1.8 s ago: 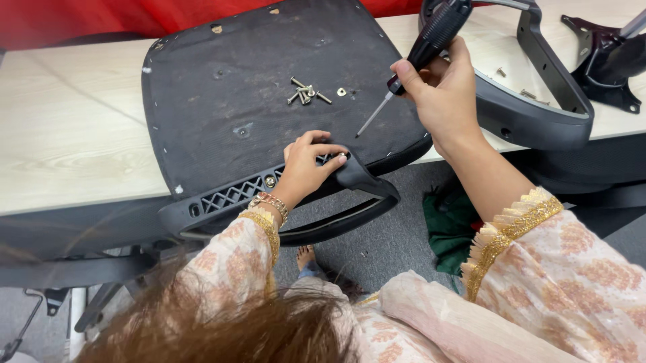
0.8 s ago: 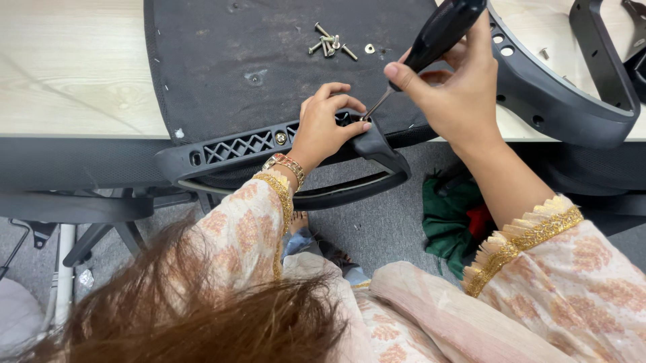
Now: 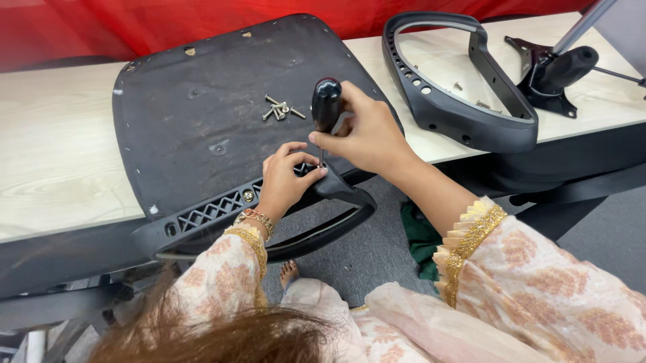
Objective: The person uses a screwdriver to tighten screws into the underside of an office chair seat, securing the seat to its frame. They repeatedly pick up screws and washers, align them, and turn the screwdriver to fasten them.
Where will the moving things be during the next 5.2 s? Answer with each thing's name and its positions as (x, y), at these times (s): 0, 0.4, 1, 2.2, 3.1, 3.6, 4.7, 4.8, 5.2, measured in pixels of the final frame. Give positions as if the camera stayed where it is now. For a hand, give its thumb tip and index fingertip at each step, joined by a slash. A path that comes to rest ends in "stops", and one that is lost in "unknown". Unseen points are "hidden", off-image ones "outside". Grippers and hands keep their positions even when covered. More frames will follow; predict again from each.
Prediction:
black-handled screwdriver: (325, 116) (318, 115) (326, 115) (316, 112) (316, 114) (331, 116) (314, 109) (324, 105) (320, 116)
right hand: (316, 139)/(330, 111) (316, 137)/(330, 108) (318, 139)/(312, 115) (305, 139)/(314, 121) (313, 141)/(305, 117) (314, 136)/(325, 113) (311, 138)/(323, 119) (314, 133)/(330, 115) (310, 147)/(314, 129)

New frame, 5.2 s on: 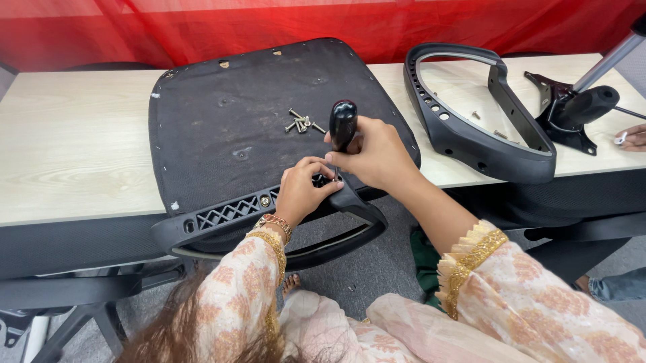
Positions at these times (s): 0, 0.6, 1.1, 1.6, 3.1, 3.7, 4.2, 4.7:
black-handled screwdriver: (342, 131) (341, 128) (338, 125) (335, 124) (345, 127) (366, 123) (376, 140) (357, 180)
left hand: (340, 187)/(330, 182) (342, 188)/(334, 177) (338, 183)/(333, 176) (340, 183)/(331, 179) (340, 184)/(329, 178) (340, 184)/(332, 174) (325, 172)/(334, 164) (312, 177)/(325, 154)
right hand: (331, 159)/(336, 143) (326, 150)/(344, 137) (326, 148)/(346, 135) (329, 151)/(323, 128) (329, 152)/(350, 137) (347, 148)/(348, 135) (358, 156)/(362, 148) (338, 186)/(342, 174)

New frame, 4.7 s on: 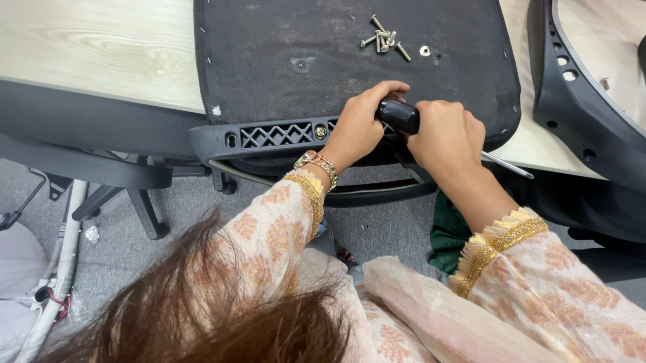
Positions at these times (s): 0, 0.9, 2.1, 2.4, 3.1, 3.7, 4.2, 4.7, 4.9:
black-handled screwdriver: (434, 131) (511, 49) (497, 73) (493, 55) (480, 73) (484, 78) (485, 61) (476, 61) (479, 67)
left hand: (378, 114)/(405, 87) (414, 132)/(409, 121) (410, 134)/(405, 123) (408, 133)/(403, 122) (408, 136)/(400, 125) (409, 135)/(398, 125) (409, 136)/(398, 127) (411, 137)/(407, 128) (411, 136)/(405, 128)
right hand: (407, 133)/(417, 119) (495, 30)/(504, 48) (468, 62)/(514, 43) (478, 55)/outside (475, 74)/(518, 23) (464, 63)/(515, 26) (465, 42)/(535, 11) (460, 39)/(510, 3) (458, 44)/(486, 20)

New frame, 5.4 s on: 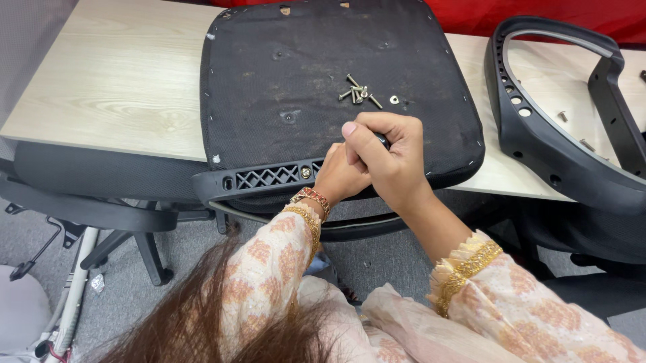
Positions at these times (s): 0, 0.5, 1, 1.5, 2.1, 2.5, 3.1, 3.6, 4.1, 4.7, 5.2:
black-handled screwdriver: (380, 142) (424, 102) (429, 98) (407, 93) (412, 93) (414, 91) (409, 92) (417, 90) (499, 106) (437, 170) (439, 115)
silver screw: (383, 161) (384, 163) (384, 162) (384, 161) (387, 162) (384, 159) (387, 160) (383, 161) (383, 161) (391, 148) (398, 135)
left hand: (381, 164)/(370, 166) (389, 169)/(379, 162) (391, 171)/(391, 164) (397, 168)/(375, 164) (391, 168)/(383, 162) (396, 166)/(377, 159) (395, 167)/(381, 162) (391, 166)/(384, 164) (387, 173)/(386, 142) (360, 156)/(382, 133) (376, 155)/(382, 142)
right hand: (354, 122)/(360, 155) (499, 46)/(434, 71) (422, 48)/(459, 58) (417, 54)/(416, 28) (401, 69)/(415, 33) (413, 73)/(420, 30) (401, 72)/(412, 29) (414, 68)/(427, 30) (463, 74)/(481, 54) (388, 169)/(389, 162) (407, 131)/(410, 117)

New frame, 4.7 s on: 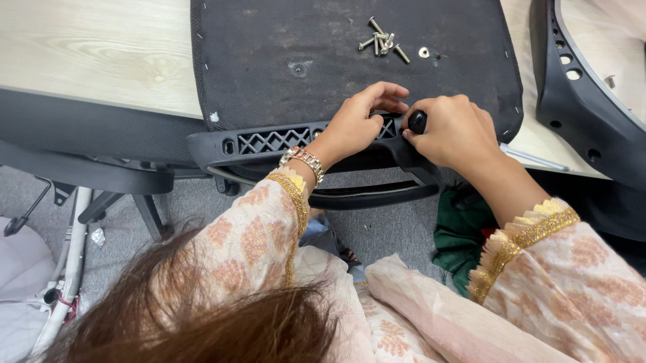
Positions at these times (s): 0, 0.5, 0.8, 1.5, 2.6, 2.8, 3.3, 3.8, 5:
black-handled screwdriver: (464, 139) (479, 73) (445, 104) (463, 125) (461, 131) (456, 135) (466, 125) (459, 113) (418, 40)
silver screw: (415, 111) (425, 96) (408, 122) hidden hidden hidden hidden hidden hidden
left hand: (377, 119)/(404, 94) (396, 119)/(405, 104) (392, 112)/(401, 102) (391, 113)/(400, 101) (384, 112)/(400, 101) (384, 111)/(399, 101) (382, 115)/(399, 105) (383, 117)/(398, 106) (386, 115)/(396, 109)
right hand: (408, 136)/(410, 128) (437, 91)/(442, 75) (418, 121)/(428, 101) (398, 126)/(409, 108) (404, 131)/(410, 118) (398, 126)/(408, 119) (418, 135)/(404, 129) (410, 128)/(401, 113) (399, 55)/(406, 44)

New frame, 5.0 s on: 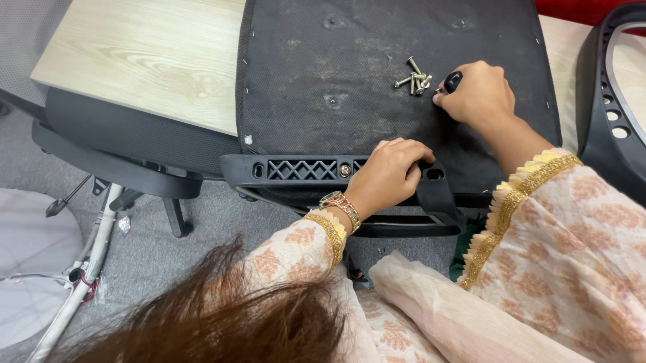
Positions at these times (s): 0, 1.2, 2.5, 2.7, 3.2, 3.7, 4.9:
black-handled screwdriver: (459, 86) (480, 170) (486, 164) (476, 163) (475, 163) (496, 182) (500, 191)
silver screw: (437, 92) (436, 179) (438, 178) (436, 179) (435, 179) hidden hidden
right hand: (437, 99)/(446, 88) (442, 182)/(448, 173) (450, 178)/(451, 174) (443, 180)/(447, 171) (443, 182)/(449, 170) (434, 183)/(446, 166) (432, 185)/(448, 173)

